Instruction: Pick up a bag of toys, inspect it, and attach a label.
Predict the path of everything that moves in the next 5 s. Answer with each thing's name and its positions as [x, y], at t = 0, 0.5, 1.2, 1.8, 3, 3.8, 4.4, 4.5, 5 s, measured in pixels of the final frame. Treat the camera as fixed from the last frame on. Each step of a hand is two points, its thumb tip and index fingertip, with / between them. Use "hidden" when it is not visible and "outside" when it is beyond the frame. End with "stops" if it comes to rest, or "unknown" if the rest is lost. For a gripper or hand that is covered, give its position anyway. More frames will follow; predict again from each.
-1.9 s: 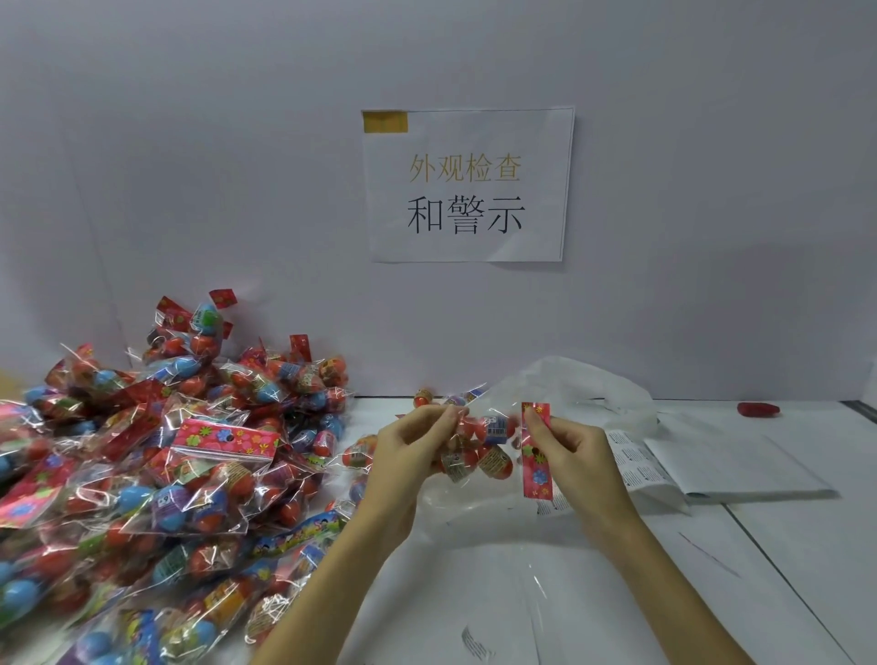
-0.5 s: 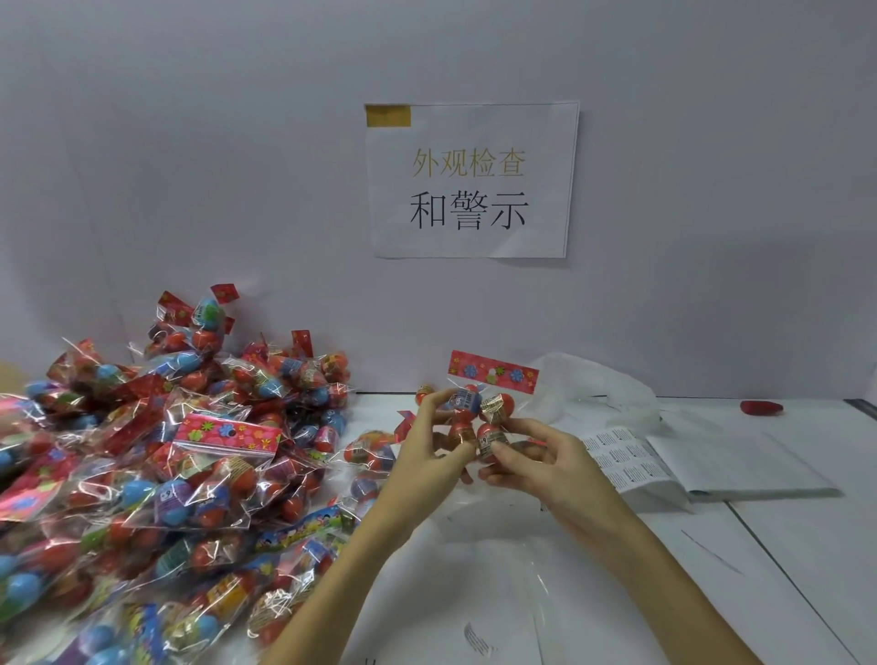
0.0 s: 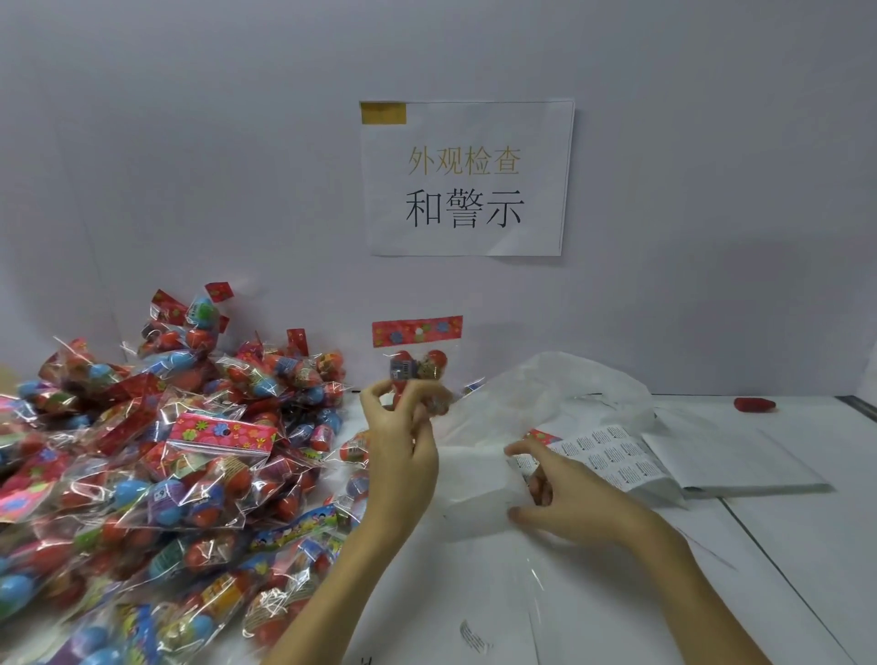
clear bag of toy eggs with red header: [418, 370] [448, 409] [482, 415] [478, 414] [442, 388] [449, 393] [467, 399] stops
long white backing strip of labels: [528, 459] [515, 440] [528, 431] [523, 436] [579, 430] stops
small white printed label: hidden hidden hidden hidden [500, 418] [502, 426] [488, 433] stops
left hand: [417, 405]/[442, 387] [465, 467]/[464, 431] [472, 476]/[504, 434] [473, 461]/[500, 438] [440, 407]/[439, 391] [453, 413]/[441, 390] [481, 424]/[460, 393] [482, 423]/[460, 391] [489, 426]/[459, 389]
right hand: [509, 509]/[502, 458] [501, 482]/[490, 447] [502, 437]/[501, 437] [516, 438]/[498, 435] [507, 431]/[508, 410] [502, 430]/[500, 422] [496, 429]/[513, 390] stops

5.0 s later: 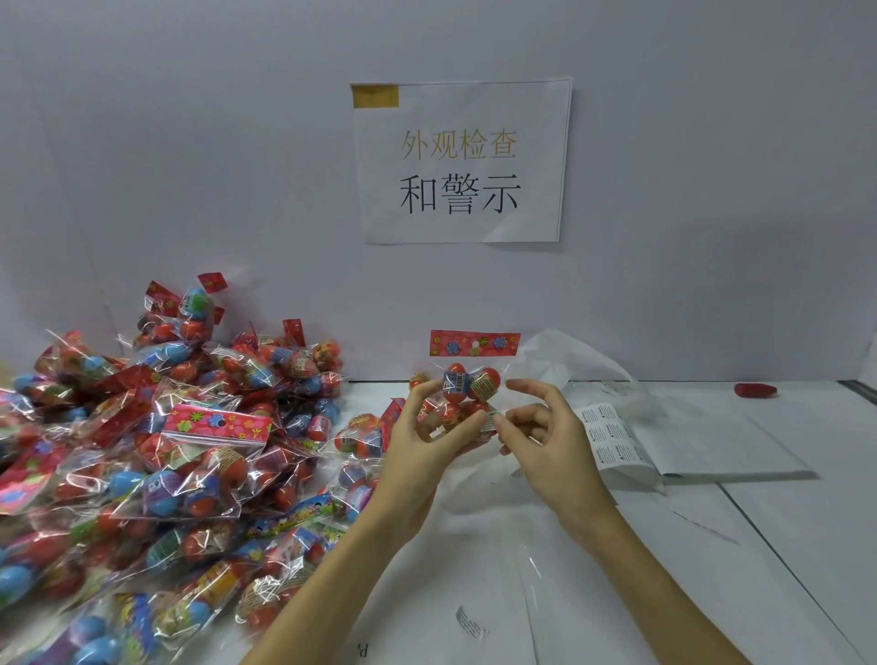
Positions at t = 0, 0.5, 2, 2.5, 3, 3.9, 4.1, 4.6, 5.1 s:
clear bag of toy eggs with red header: [466, 387] [471, 381] [503, 375] hidden hidden hidden hidden hidden hidden
clear bag of toy eggs with red header: [364, 435] [364, 435] [364, 435] [338, 436] [366, 373] [467, 436] [446, 419] [474, 456] [469, 445]
left hand: [485, 413]/[455, 377] [490, 412]/[465, 376] [473, 405]/[494, 378] [408, 418]/[400, 377] [378, 376]/[365, 368] [444, 383]/[450, 387] [418, 382]/[426, 386] [458, 395]/[470, 406] [428, 369]/[426, 366]
right hand: [497, 415]/[507, 381] [493, 402]/[484, 399] [504, 398]/[493, 387] [683, 341]/[639, 305] [565, 378]/[524, 373] [519, 388]/[486, 390] [480, 418]/[463, 410] [500, 403]/[477, 414] [511, 438]/[473, 433]

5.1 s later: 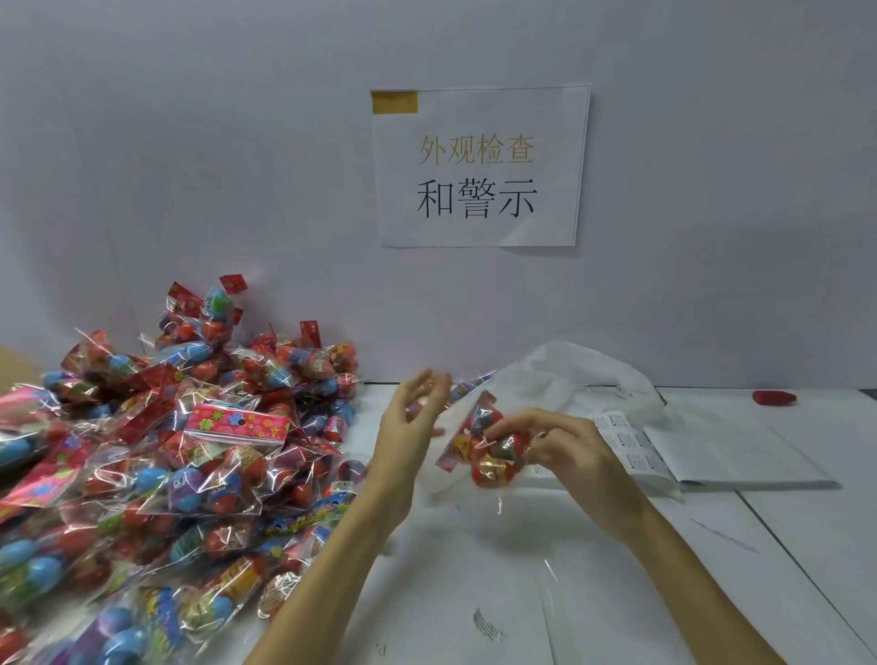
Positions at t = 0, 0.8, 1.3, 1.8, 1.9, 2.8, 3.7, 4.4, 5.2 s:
clear bag of toy eggs with red header: [489, 448] [466, 425] [497, 396] [494, 398] [489, 385] [479, 403] [466, 406] [482, 416] [462, 400]
long white backing strip of labels: [575, 413] [575, 413] [575, 413] [575, 413] [575, 413] [558, 428] [539, 421] [545, 419] [525, 436]
left hand: [447, 371]/[443, 369] [441, 380]/[443, 384] [488, 404]/[473, 405] [512, 418]/[441, 357] [494, 400]/[474, 384] [496, 460]/[515, 405] [482, 441]/[485, 407] [495, 440]/[505, 415] [495, 439]/[497, 412]
right hand: [529, 442]/[491, 436] [495, 425]/[474, 423] [516, 411]/[504, 385] [518, 410]/[499, 406] [522, 407]/[493, 391] [516, 469]/[508, 434] [499, 445]/[521, 437] [496, 441]/[521, 453] [549, 411]/[545, 419]

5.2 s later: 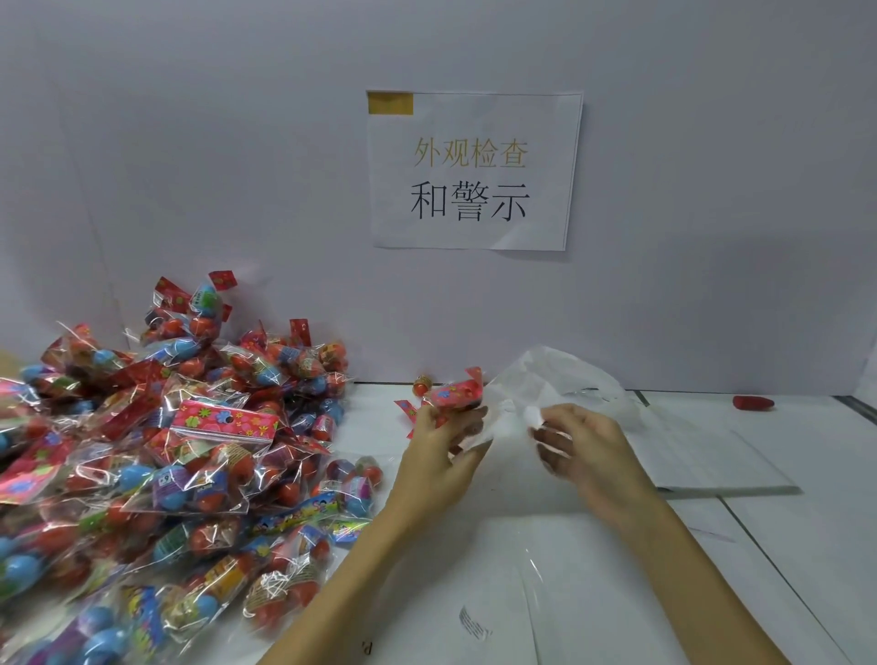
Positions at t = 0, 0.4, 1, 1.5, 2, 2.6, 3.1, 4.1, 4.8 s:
clear bag of toy eggs with red header: [452, 400] [441, 381] [445, 392] [471, 397] [467, 398] [467, 399] [468, 395] [457, 414] [502, 439]
long white backing strip of labels: [514, 436] [524, 453] stops
small white printed label: [533, 417] [536, 413] [511, 412] [492, 423] [495, 424] [493, 424] [489, 420] [482, 439] [479, 461]
left hand: [484, 440]/[486, 413] [468, 427]/[481, 392] [472, 411]/[439, 354] [477, 408]/[478, 374] [470, 431]/[476, 380] [487, 414]/[473, 373] [482, 408]/[469, 367] [412, 374]/[407, 377] [471, 401]/[487, 403]
right hand: [537, 413]/[533, 420] [539, 409]/[536, 416] [526, 412]/[519, 403] [504, 418]/[504, 409] [509, 417]/[510, 415] [505, 417]/[506, 414] [501, 405]/[492, 406] [489, 426]/[481, 453] [536, 394]/[521, 389]

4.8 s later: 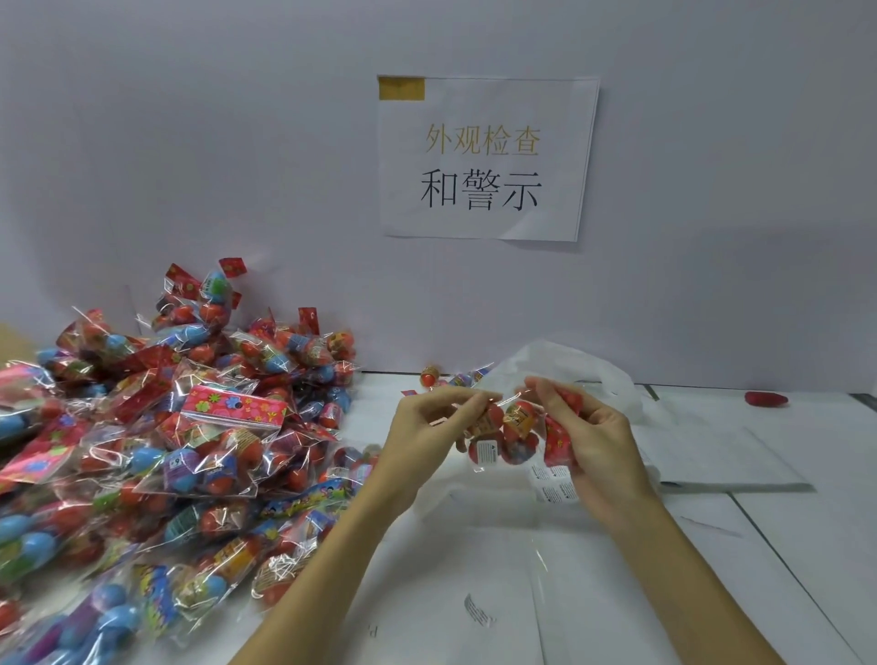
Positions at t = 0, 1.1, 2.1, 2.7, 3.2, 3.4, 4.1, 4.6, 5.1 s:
clear bag of toy eggs with red header: [510, 429] [460, 406] hidden hidden hidden hidden hidden hidden hidden
clear bag of toy eggs with blue header: [349, 470] [349, 470] hidden [433, 418] [494, 414] [497, 404] [494, 424] [487, 409] [508, 437]
left hand: [480, 391]/[495, 393] [436, 378]/[441, 374] [397, 396]/[370, 424] [365, 369]/[413, 392] [452, 377]/[468, 379] [438, 374]/[467, 371] [475, 396]/[480, 392] [448, 386]/[466, 386] [475, 401]/[487, 406]
right hand: [545, 385]/[530, 379] [498, 422]/[485, 430] [555, 408]/[544, 373] [470, 428]/[459, 407] [528, 392]/[521, 417] [531, 392]/[516, 405] [521, 396]/[506, 393] [517, 406]/[500, 404] [528, 391]/[511, 408]

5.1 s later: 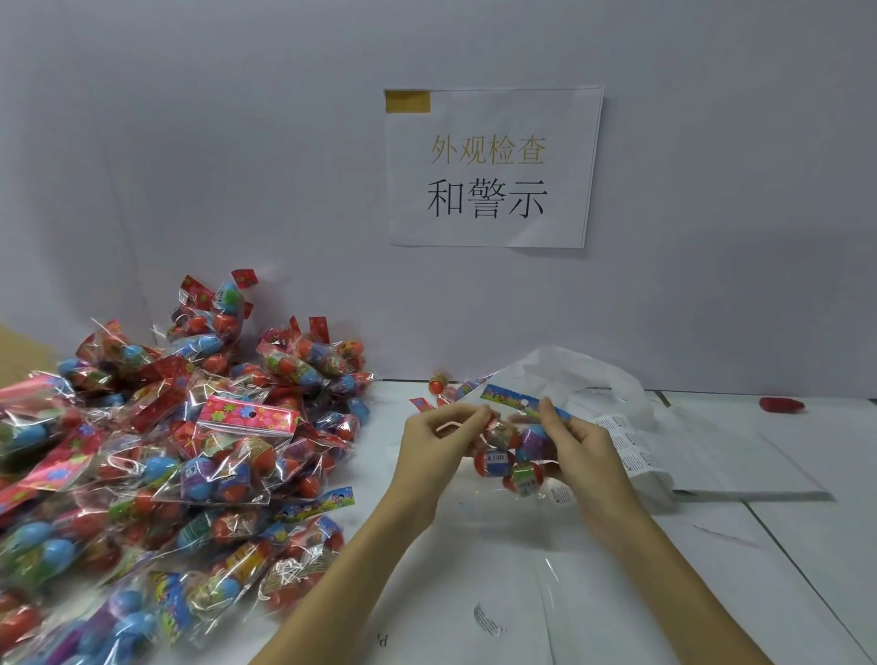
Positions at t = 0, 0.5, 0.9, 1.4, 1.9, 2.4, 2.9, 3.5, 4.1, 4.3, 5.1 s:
clear bag of toy eggs with blue header: [515, 446] [499, 416] [472, 423] [491, 419] [520, 439] [505, 409] [474, 392] [437, 396] [483, 409] [471, 401] [489, 411]
long white backing strip of labels: [575, 418] [575, 418] [575, 418] [575, 418] [575, 418] [575, 418] [575, 418] [536, 452] [536, 441] [529, 442] [536, 430]
left hand: [482, 409]/[494, 414] [463, 387]/[480, 385] [459, 388]/[464, 388] [462, 382]/[482, 393] [509, 424]/[509, 415] [477, 399]/[484, 398] [505, 408]/[482, 387] [441, 395]/[432, 368] [503, 483]/[505, 405] [484, 455]/[483, 414] [504, 448]/[509, 416]
right hand: [535, 399]/[519, 415] [516, 423]/[518, 411] [519, 410]/[492, 407] [521, 413]/[512, 405] [539, 397]/[523, 395] [526, 411]/[522, 406] [525, 407]/[498, 396] [507, 483]/[501, 435] [507, 467]/[509, 440] [512, 462]/[489, 432] [514, 428]/[510, 451]

